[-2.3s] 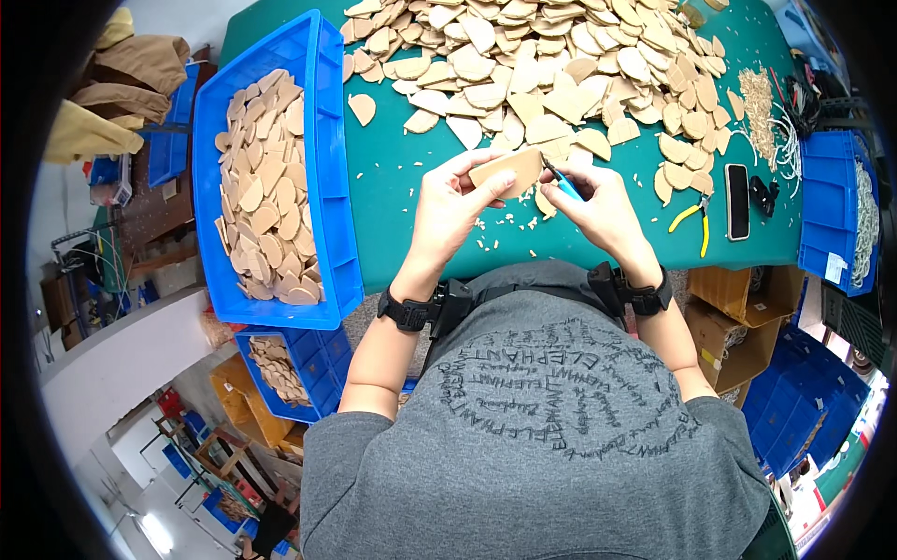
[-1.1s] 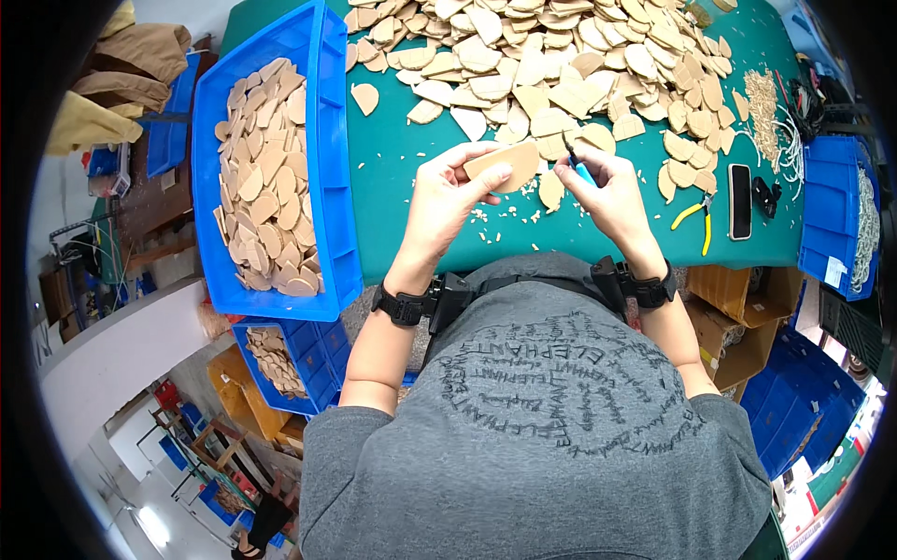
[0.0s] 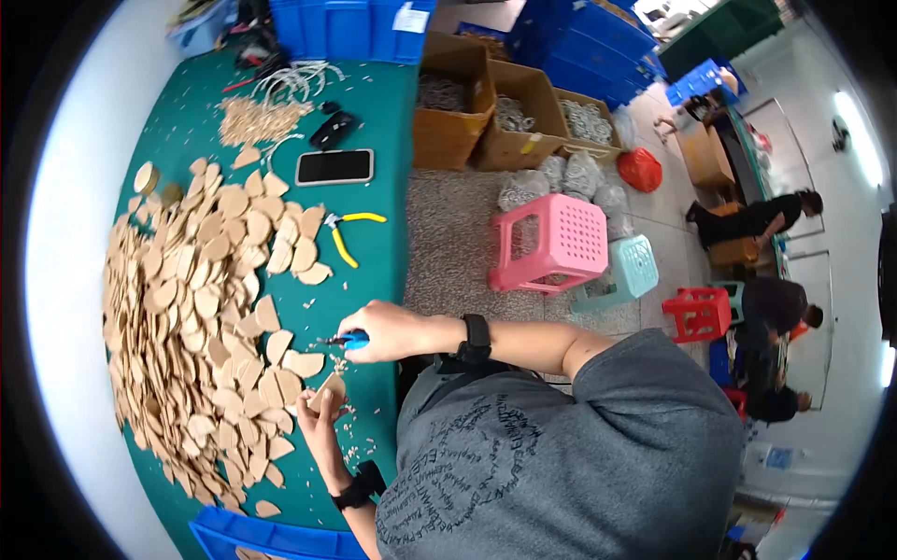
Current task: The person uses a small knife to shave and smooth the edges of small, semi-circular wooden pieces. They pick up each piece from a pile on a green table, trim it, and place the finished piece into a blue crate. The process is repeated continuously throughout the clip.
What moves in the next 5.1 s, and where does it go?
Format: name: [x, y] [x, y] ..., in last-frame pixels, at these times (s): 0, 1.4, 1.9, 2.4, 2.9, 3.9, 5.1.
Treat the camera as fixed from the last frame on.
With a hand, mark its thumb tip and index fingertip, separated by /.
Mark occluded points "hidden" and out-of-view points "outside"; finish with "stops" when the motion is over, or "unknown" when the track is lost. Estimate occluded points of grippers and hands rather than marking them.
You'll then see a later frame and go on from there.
blue-handled cutters: [349, 339] [380, 406] [352, 437] [338, 424] [333, 424] [306, 362] [300, 421]
semicircular wooden piece: [328, 393] [350, 456] [339, 482] [333, 468] [332, 473] hidden hidden
semicircular wooden piece: hidden hidden hidden hidden hidden [255, 407] [297, 461]
left hand: [325, 391]/[319, 392] [348, 445]/[337, 427] [338, 473]/[323, 460] [328, 457]/[316, 448] [325, 464]/[318, 456] [276, 402]/[259, 394] [290, 455]/[285, 450]
right hand: [352, 357]/[348, 341] [380, 428]/[366, 408] [357, 456]/[341, 444] [348, 439]/[331, 431] [342, 434]/[332, 430] [307, 378]/[305, 371] [307, 438]/[303, 426]

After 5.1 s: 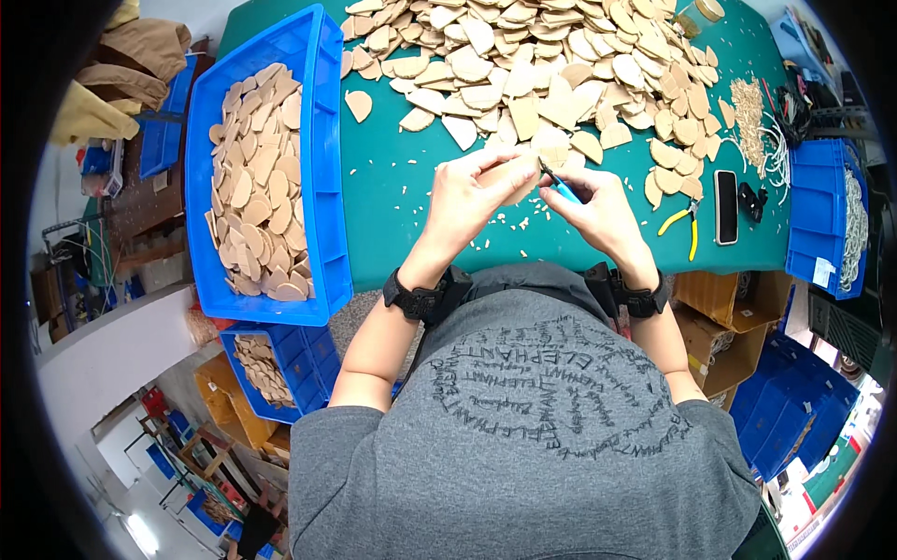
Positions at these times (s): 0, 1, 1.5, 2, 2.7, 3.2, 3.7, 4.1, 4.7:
blue-handled cutters: [561, 186] [595, 189] [617, 192] [574, 190] [560, 192] [562, 191] [592, 181] [595, 178] [558, 186]
semicircular wooden piece: [510, 176] [273, 195] hidden hidden hidden hidden hidden hidden hidden
semicircular wooden piece: [551, 151] [551, 151] [549, 151] [521, 152] [502, 177] [502, 179] hidden hidden hidden
semicircular wooden piece: [523, 116] [523, 116] [523, 116] [523, 116] [523, 116] [523, 116] [523, 116] [524, 115] [511, 178]
left hand: [527, 172]/[519, 159] [272, 172]/[285, 181] [546, 170]/[553, 140] [524, 161]/[513, 139] [524, 184]/[509, 158] [523, 185]/[510, 161] [285, 171]/[263, 166] [525, 122]/[505, 119] [524, 167]/[528, 166]
right hand: [544, 194]/[545, 185] [578, 190]/[578, 188] [601, 192]/[601, 186] [557, 195]/[556, 182] [541, 198]/[541, 179] [544, 197]/[542, 188] [571, 181]/[568, 177] [577, 182]/[577, 169] [541, 192]/[539, 172]

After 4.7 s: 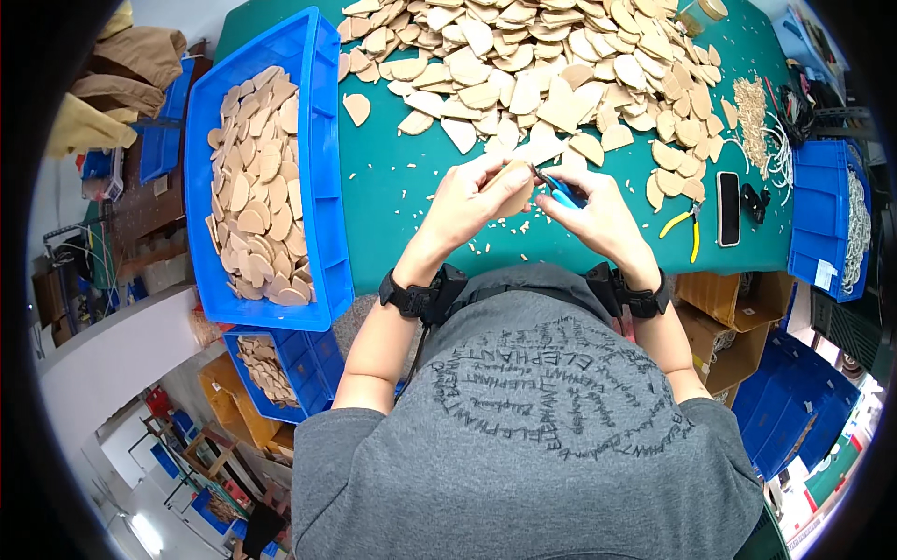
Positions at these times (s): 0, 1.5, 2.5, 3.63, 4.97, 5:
blue-handled cutters: [558, 192] [554, 204] [603, 196] [568, 188] [559, 194] [559, 194]
semicircular wooden piece: [509, 188] [504, 210] hidden hidden hidden hidden
semicircular wooden piece: [544, 147] [544, 147] [547, 147] [512, 178] [508, 184] [508, 184]
left hand: [522, 174]/[527, 172] [525, 196]/[525, 198] [552, 165]/[553, 133] [521, 180]/[521, 153] [528, 182]/[523, 160] [530, 183]/[524, 161]
right hand: [540, 199]/[538, 178] [544, 218]/[533, 204] [587, 201]/[587, 192] [549, 195]/[548, 179] [544, 201]/[544, 196] [542, 202]/[542, 198]

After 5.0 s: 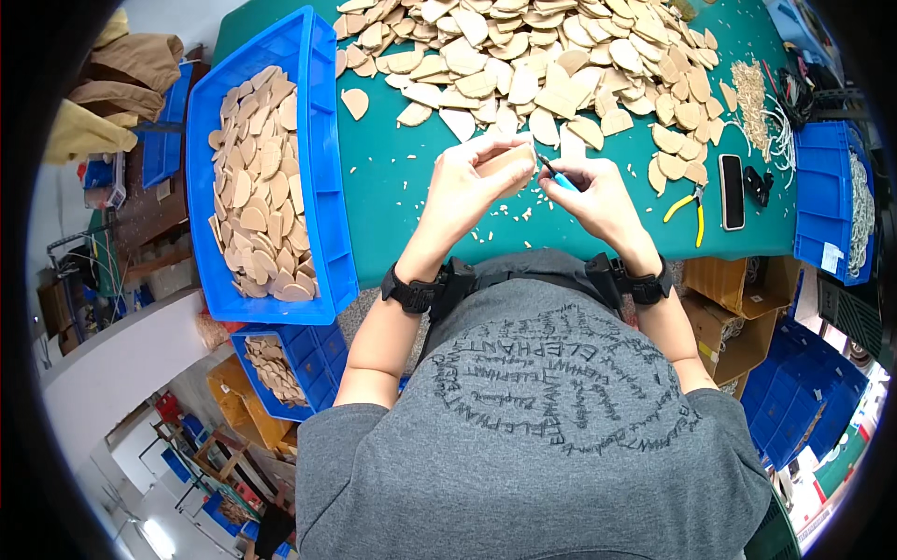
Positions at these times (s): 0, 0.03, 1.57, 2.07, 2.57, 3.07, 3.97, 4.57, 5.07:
blue-handled cutters: [559, 178] [559, 178] [570, 191] [557, 175] [559, 172] [570, 168] [575, 169] [551, 172] [550, 187]
semicircular wooden piece: hidden hidden hidden hidden hidden hidden hidden [470, 109] [487, 165]
left hand: [527, 165]/[521, 144] [529, 166]/[522, 145] [520, 155]/[525, 146] [516, 155]/[516, 140] [522, 156]/[520, 140] [510, 157]/[508, 138] [465, 105]/[442, 84] [479, 130]/[472, 108] [498, 167]/[487, 137]
right hand: [544, 184]/[544, 180] [542, 186]/[543, 182] [554, 198]/[555, 185] [538, 181]/[538, 174] [539, 182]/[538, 175] [551, 177]/[551, 175] [560, 176]/[558, 173] [536, 179]/[535, 173] [532, 195]/[530, 177]

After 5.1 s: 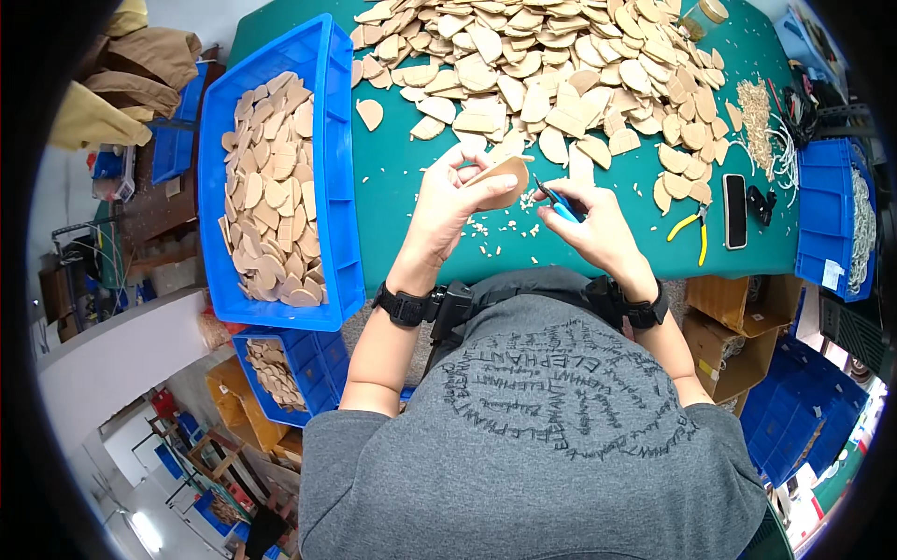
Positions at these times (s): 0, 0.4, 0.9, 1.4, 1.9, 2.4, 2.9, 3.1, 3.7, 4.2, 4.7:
blue-handled cutters: [559, 204] [560, 198] [559, 195] [559, 194] [558, 193] [574, 184] [563, 196] [544, 202] [547, 216] [544, 214] [563, 194]
semicircular wooden piece: [499, 182] [503, 189] [501, 187] [503, 185] [503, 186] [497, 191] [451, 204] [456, 211] [495, 210] [491, 201] [465, 215]
left hand: [510, 184]/[500, 154] [525, 193]/[517, 165] [522, 192]/[516, 164] [522, 194]/[513, 165] [523, 194]/[515, 166] [517, 189]/[512, 172] [451, 166]/[459, 202] [449, 172]/[468, 206] [492, 202]/[495, 193] [489, 195]/[487, 188] [459, 187]/[470, 216]
right hand: [542, 212]/[540, 195] [542, 205]/[540, 190] [541, 203]/[542, 193] [542, 205]/[543, 196] [543, 206]/[543, 197] [554, 193]/[553, 187] [544, 206]/[542, 198] [524, 214]/[522, 194] [532, 230]/[529, 195] [534, 226]/[526, 192] [546, 197]/[543, 177]

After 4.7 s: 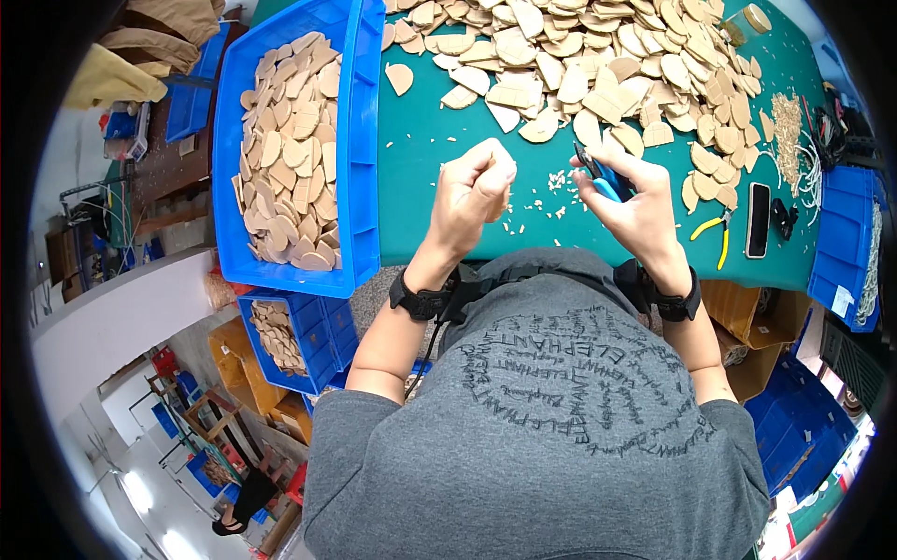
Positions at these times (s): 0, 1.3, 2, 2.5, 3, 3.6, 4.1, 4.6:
semicircular wooden piece: hidden [541, 153] [542, 168] [540, 169] [448, 181] hidden hidden hidden
left hand: [497, 159]/[503, 191] [549, 140]/[553, 135] [557, 164]/[555, 150] [553, 166]/[554, 150] [450, 141]/[451, 168] [547, 103]/[520, 76] [550, 139]/[548, 131] [554, 163]/[552, 148]
right hand: [582, 180]/[580, 159] [577, 182]/[580, 166] [578, 188]/[578, 177] [580, 190]/[577, 180] [580, 186]/[576, 178] [595, 184]/[593, 170] [577, 179]/[579, 160] [576, 187]/[576, 167]

